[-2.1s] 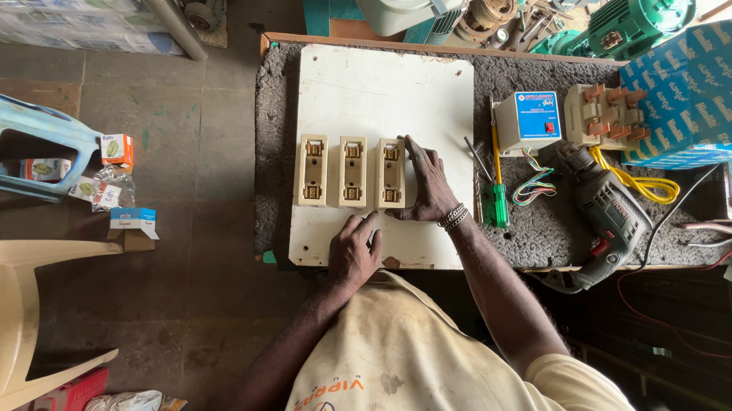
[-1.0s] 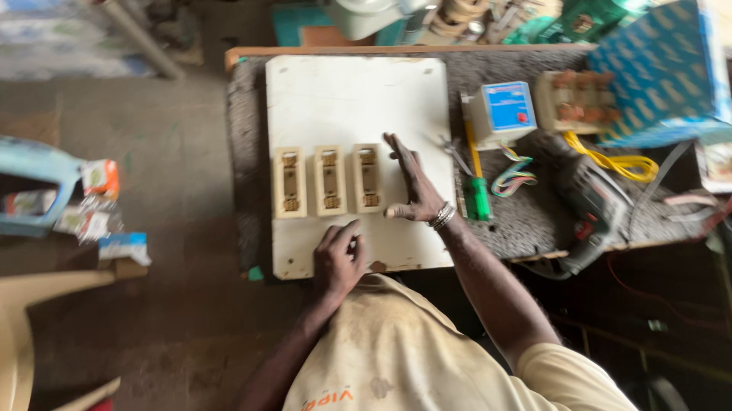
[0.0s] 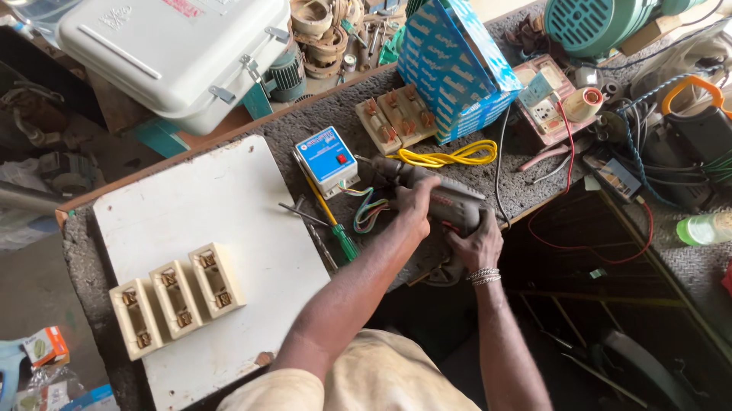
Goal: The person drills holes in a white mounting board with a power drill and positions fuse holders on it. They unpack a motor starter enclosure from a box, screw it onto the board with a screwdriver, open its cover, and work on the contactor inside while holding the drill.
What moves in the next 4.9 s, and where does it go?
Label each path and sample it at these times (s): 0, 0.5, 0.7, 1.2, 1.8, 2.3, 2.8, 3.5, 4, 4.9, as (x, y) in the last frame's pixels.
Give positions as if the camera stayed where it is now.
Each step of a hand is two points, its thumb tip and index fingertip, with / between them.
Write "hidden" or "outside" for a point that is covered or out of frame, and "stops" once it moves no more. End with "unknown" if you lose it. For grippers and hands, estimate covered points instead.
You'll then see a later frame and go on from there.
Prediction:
grey power drill: (451, 203) (522, 249) (539, 261) (519, 271) (439, 253) (397, 269) (344, 313) outside outside outside
left hand: (436, 175)/(419, 180) (418, 185)/(423, 187) (386, 168)/(385, 168) (399, 167)/(397, 168) (312, 174)/(312, 163) (266, 205)/(263, 194) (204, 245)/(197, 232) (206, 264)/(219, 240) (197, 297)/(229, 267) (133, 281)/(133, 207)
right hand: (447, 230)/(478, 209) (510, 296)/(509, 264) (519, 309)/(517, 270) (511, 320)/(503, 291) (453, 299)/(439, 265) (424, 311)/(411, 274) (406, 340)/(400, 279) (206, 274)/(112, 204) (200, 284)/(107, 247) (212, 267)/(150, 229)

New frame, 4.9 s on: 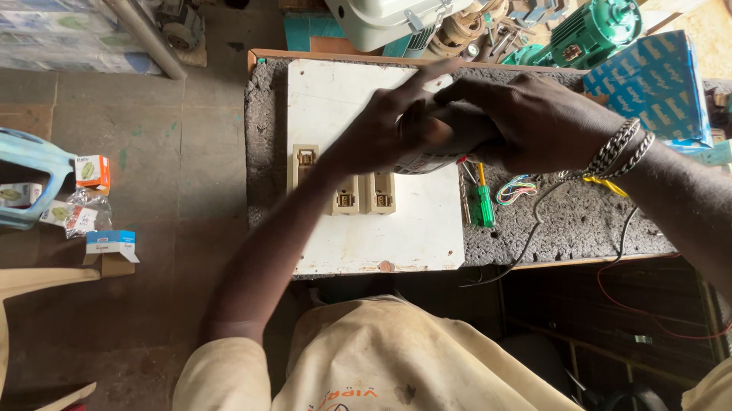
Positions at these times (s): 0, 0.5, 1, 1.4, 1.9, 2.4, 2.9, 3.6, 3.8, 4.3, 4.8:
grey power drill: (446, 131) (443, 119) (445, 121) (442, 126) (441, 129) (661, 190) (640, 249) (586, 257) (584, 254) (574, 252) (580, 251)
left hand: (434, 133)/(441, 72) (443, 112)/(436, 77) (447, 113)/(441, 89) (445, 116)/(438, 91) (451, 132)/(435, 93) (418, 199)/(421, 110) (376, 226)/(375, 144) (431, 220)/(450, 148) (537, 195)/(547, 184) (531, 171)/(522, 172) (510, 152)/(503, 149)
right hand: (472, 156)/(444, 97) (443, 157)/(436, 39) (444, 153)/(453, 118) (443, 157)/(441, 117) (459, 162)/(443, 118) (654, 227)/(653, 161) (657, 284)/(673, 271) (617, 289)/(590, 273) (609, 281)/(589, 269) (594, 283)/(569, 269) (587, 282)/(573, 265)

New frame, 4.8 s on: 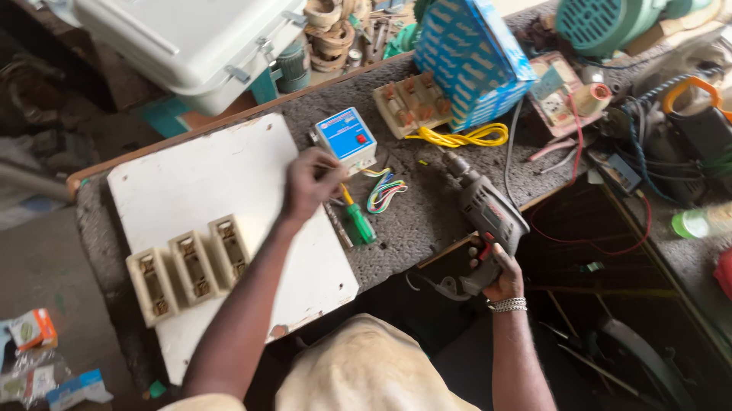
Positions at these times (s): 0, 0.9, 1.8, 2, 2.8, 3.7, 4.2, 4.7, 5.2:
cream ceramic fuse holder: (231, 248) (231, 248) (246, 261) (241, 269) (229, 247) (231, 249) (226, 251) (217, 258) (217, 258)
cream ceramic fuse holder: (152, 285) (157, 278) (166, 277) (159, 277) (152, 287) (150, 286) (151, 285) (141, 289) (141, 289)
left hand: (344, 168)/(338, 168) (178, 248)/(157, 240) (184, 279)/(157, 282) (178, 277)/(152, 281) (163, 303)/(167, 315) (161, 303)/(164, 315) (161, 301)/(163, 319) (140, 311)/(128, 302) (320, 259)/(325, 246)
right hand: (499, 246)/(485, 232) (390, 234)/(388, 207) (228, 299)/(183, 227) (220, 306)/(189, 225) (265, 281)/(236, 201) (274, 279)/(242, 202) (274, 280)/(244, 201) (348, 219)/(353, 200) (366, 231)/(374, 217)

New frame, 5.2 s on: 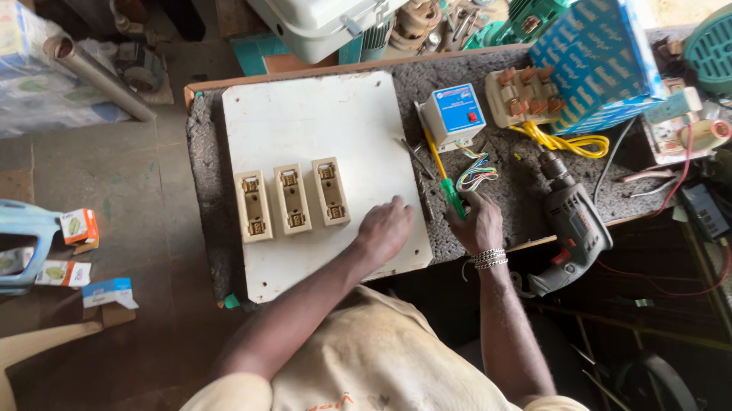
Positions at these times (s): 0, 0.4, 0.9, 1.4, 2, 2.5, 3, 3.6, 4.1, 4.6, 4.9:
green-handled screwdriver with yellow shaft: (444, 175) (468, 168) (229, 116) (307, 163) (340, 167) (355, 142) (333, 145) (330, 153) (329, 143) (338, 140) (330, 132)
left hand: (396, 224)/(402, 213) (430, 182)/(434, 144) (116, 70)/(198, 115) (126, 134)/(208, 157) (229, 127)/(278, 140) (354, 164)/(362, 147) (340, 161)/(347, 155) (345, 166)/(340, 161) (345, 157)/(345, 150) (348, 158)/(344, 140) (352, 162)/(338, 143)
right hand: (450, 209)/(460, 197) (496, 191)/(497, 182) (580, 197)/(586, 171) (424, 195)/(416, 171) (400, 194)/(411, 169) (359, 100)/(376, 95) (321, 121)/(338, 106) (311, 122)/(313, 100) (325, 112)/(309, 102) (306, 110)/(320, 101) (313, 135)/(316, 110)

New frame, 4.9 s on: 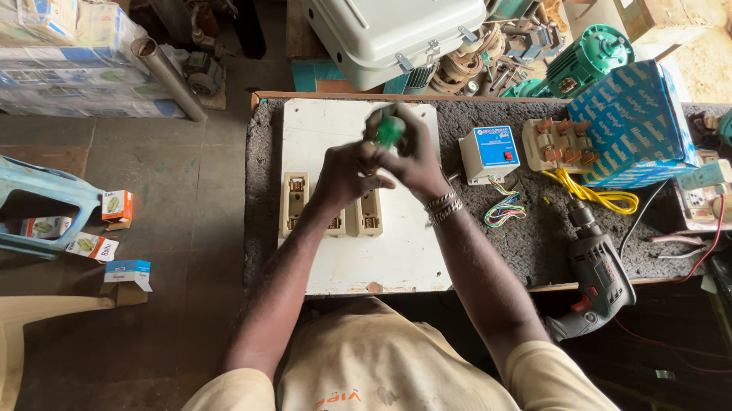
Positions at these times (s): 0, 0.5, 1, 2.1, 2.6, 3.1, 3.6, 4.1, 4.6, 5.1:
cream ceramic fuse holder: (369, 210) (369, 210) (369, 210) (369, 210) (423, 254) (408, 231) (449, 201) (476, 206) (395, 201) (366, 203)
green-handled screwdriver with yellow shaft: (380, 151) (373, 154) (440, 140) (468, 200) stops
left hand: (393, 182)/(382, 163) (385, 180)/(381, 164) (359, 194)/(359, 191) (342, 193)/(337, 193) (233, 253)/(233, 240) (357, 256)/(362, 258) (370, 262)/(375, 259) (406, 237)/(411, 235) (380, 258)/(384, 260) (357, 262)/(361, 263)
right hand: (367, 151)/(373, 129) (370, 168)/(369, 148) (425, 152)/(425, 144) (395, 245)/(399, 180) (424, 298)/(419, 230) (411, 270)/(406, 219) (444, 241)/(458, 186) (480, 238)/(490, 203) (386, 237)/(397, 191) (363, 241)/(374, 179)

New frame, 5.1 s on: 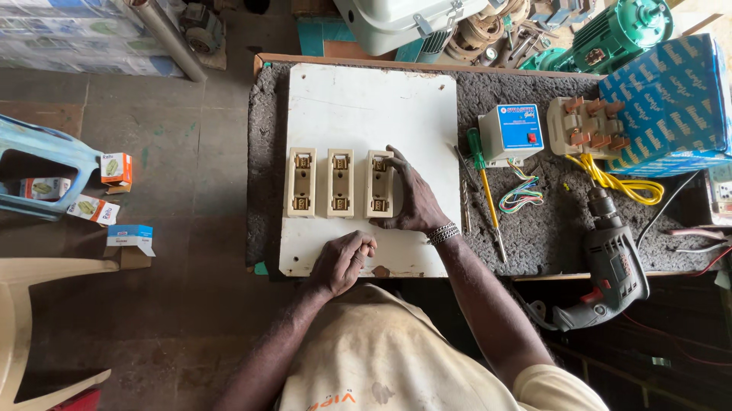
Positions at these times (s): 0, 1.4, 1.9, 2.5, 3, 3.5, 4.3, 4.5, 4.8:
cream ceramic fuse holder: (380, 184) (379, 183) (379, 181) (441, 205) (500, 232) (437, 212) (424, 220) (448, 231) (435, 229)
left hand: (366, 244)/(370, 244) (338, 245)/(343, 243) (339, 250)/(343, 246) (334, 240)/(340, 239) (332, 233)/(338, 231) (269, 228)/(278, 224) (233, 249)/(234, 243) (222, 261)/(220, 255) (227, 264)/(226, 258)
right hand: (373, 221)/(387, 156) (378, 238)/(402, 153) (377, 242)/(401, 153) (495, 206)/(473, 161) (518, 359)/(604, 191) (419, 260)/(476, 173) (418, 263)/(457, 195) (410, 271)/(444, 212) (402, 267)/(433, 211)

